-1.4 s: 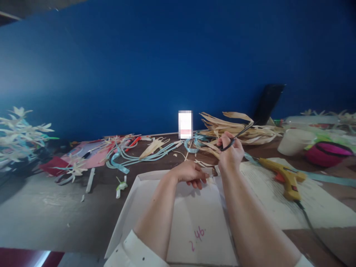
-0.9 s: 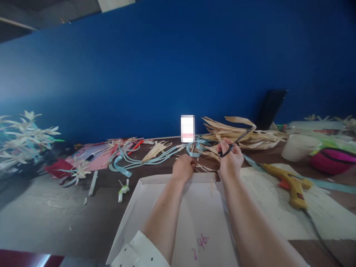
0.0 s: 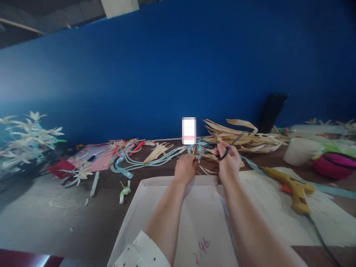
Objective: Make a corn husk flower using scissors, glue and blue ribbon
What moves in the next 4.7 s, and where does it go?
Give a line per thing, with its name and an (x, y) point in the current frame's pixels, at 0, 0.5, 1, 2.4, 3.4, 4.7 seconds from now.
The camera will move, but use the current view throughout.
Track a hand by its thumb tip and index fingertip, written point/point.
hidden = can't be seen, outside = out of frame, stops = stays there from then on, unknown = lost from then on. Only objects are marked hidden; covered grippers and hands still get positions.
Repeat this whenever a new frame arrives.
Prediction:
black-handled scissors: (230, 147) (220, 147) (208, 150) (194, 159) stops
small corn husk strip: (197, 157) (192, 155) (196, 156) (186, 165) stops
left hand: (196, 162)/(198, 162) (194, 153)/(193, 150) (197, 158)/(196, 155) (187, 150)/(188, 150) stops
right hand: (218, 143)/(221, 142) (209, 146)/(210, 145) (198, 155)/(200, 146) (188, 163)/(187, 162) (189, 163)/(187, 162) (188, 165)/(187, 166)

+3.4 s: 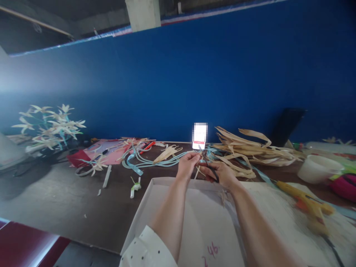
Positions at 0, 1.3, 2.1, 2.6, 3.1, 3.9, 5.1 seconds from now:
black-handled scissors: (206, 162) (206, 162) (226, 157) (236, 158) (236, 157) (238, 158) (234, 159)
small corn husk strip: (198, 169) (198, 168) (200, 167) (201, 167) (213, 169) hidden hidden
small corn husk strip: hidden hidden hidden hidden hidden (210, 172) (204, 162)
left hand: (201, 155)/(201, 155) (201, 155)/(201, 157) (203, 155)/(203, 155) (208, 159)/(205, 158) (214, 164)/(209, 163) (207, 170)/(209, 169) (205, 167)/(205, 165)
right hand: (202, 167)/(198, 166) (201, 168)/(199, 170) (217, 154)/(216, 154) (227, 152)/(226, 155) (226, 152)/(226, 154) (228, 153)/(228, 154) (226, 153)/(225, 154)

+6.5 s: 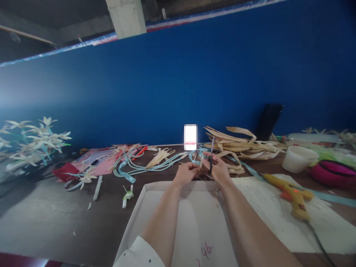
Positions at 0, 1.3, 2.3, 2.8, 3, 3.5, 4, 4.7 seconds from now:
black-handled scissors: (211, 156) (209, 158) (197, 163) (197, 162) (197, 163) (199, 162) (205, 158) (209, 158)
small corn husk strip: (201, 162) (197, 162) (190, 169) (190, 169) (190, 169) (191, 166) (194, 162) (197, 163)
left hand: (200, 169)/(200, 170) (200, 165)/(196, 163) (191, 160)/(191, 159) (192, 159)/(192, 159) (191, 160)/(191, 159) (191, 160)/(192, 158) (192, 161)/(193, 159) (197, 163)/(197, 164)
right hand: (201, 160)/(204, 153) (200, 160)/(200, 153) (192, 167)/(190, 167) (192, 167)/(190, 167) (191, 168)/(190, 169) (192, 165)/(190, 163) (196, 161)/(197, 156) (200, 161)/(200, 151)

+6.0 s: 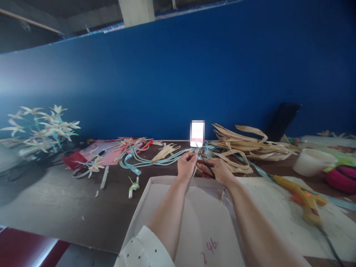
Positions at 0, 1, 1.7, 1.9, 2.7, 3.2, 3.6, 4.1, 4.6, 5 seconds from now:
black-handled scissors: (204, 161) (205, 159) (213, 158) (214, 157) (212, 157) (220, 154) (234, 157) (232, 157) stops
small corn husk strip: (196, 166) (197, 164) (198, 163) (198, 162) (200, 158) (201, 158) (217, 175) (216, 203) stops
left hand: (197, 155)/(197, 156) (197, 155)/(198, 156) (197, 154)/(196, 155) (198, 155)/(198, 156) (199, 156)/(200, 158) (202, 158)/(201, 158) (218, 172)/(217, 173) (215, 173)/(216, 172) (214, 173)/(214, 171) (213, 172)/(212, 173)
right hand: (198, 167)/(195, 162) (199, 164)/(197, 161) (204, 161)/(204, 153) (204, 162)/(203, 153) (204, 164)/(202, 154) (210, 155)/(212, 149) (226, 149)/(228, 151) (223, 150)/(225, 151) stops

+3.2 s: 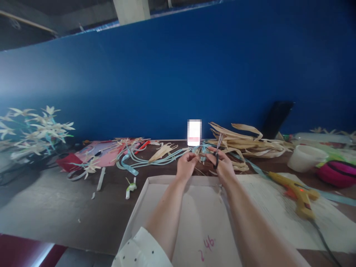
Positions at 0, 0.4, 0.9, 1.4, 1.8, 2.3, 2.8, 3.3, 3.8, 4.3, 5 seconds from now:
black-handled scissors: (217, 152) (230, 155) (228, 155) (227, 154) (227, 154) (225, 153) (217, 152) (219, 152) (215, 153) (220, 152) (218, 152)
small corn husk strip: (198, 156) (214, 173) (213, 201) stops
small corn husk strip: hidden hidden hidden hidden (207, 165) (201, 158) stops
left hand: (199, 157)/(198, 157) (214, 170)/(213, 171) (212, 172)/(213, 170) (212, 172)/(212, 169) (210, 171)/(210, 171) (203, 160)/(203, 156) (205, 161)/(206, 161) (204, 161)/(205, 161) stops
right hand: (207, 154)/(209, 148) (222, 147)/(224, 149) (220, 148)/(222, 150) (220, 148)/(222, 150) (218, 148)/(221, 150) (215, 150)/(220, 148) (207, 154)/(210, 149) (209, 152)/(211, 148) (205, 155)/(207, 149) (210, 153)/(214, 147) (207, 154)/(209, 150)

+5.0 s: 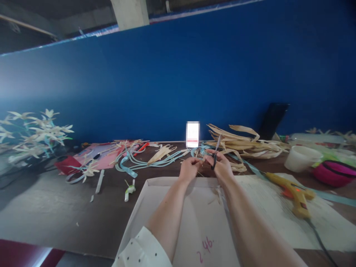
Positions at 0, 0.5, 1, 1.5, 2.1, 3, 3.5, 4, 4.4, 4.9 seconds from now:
black-handled scissors: (216, 154) (213, 154) (213, 154) (211, 154) (211, 154) (211, 154) (209, 155) (209, 154) (209, 154) (203, 159)
small corn husk strip: (202, 160) (202, 160) (202, 159) (201, 160) (201, 160) (198, 158) (200, 159) (199, 160) (200, 160) (193, 164)
left hand: (203, 161)/(203, 164) (202, 160)/(202, 162) (201, 160)/(201, 162) (201, 160)/(201, 162) (201, 160)/(201, 163) (198, 159)/(199, 161) (199, 161)/(199, 162) (197, 161)/(198, 161) (199, 161)/(200, 161) (192, 155)/(193, 155)
right hand: (205, 155)/(207, 151) (203, 156)/(205, 150) (203, 157)/(205, 150) (202, 158)/(204, 151) (201, 157)/(205, 151) (201, 159)/(203, 150) (200, 160)/(203, 152) (200, 160)/(203, 152) (200, 159)/(204, 152) (197, 161)/(194, 158)

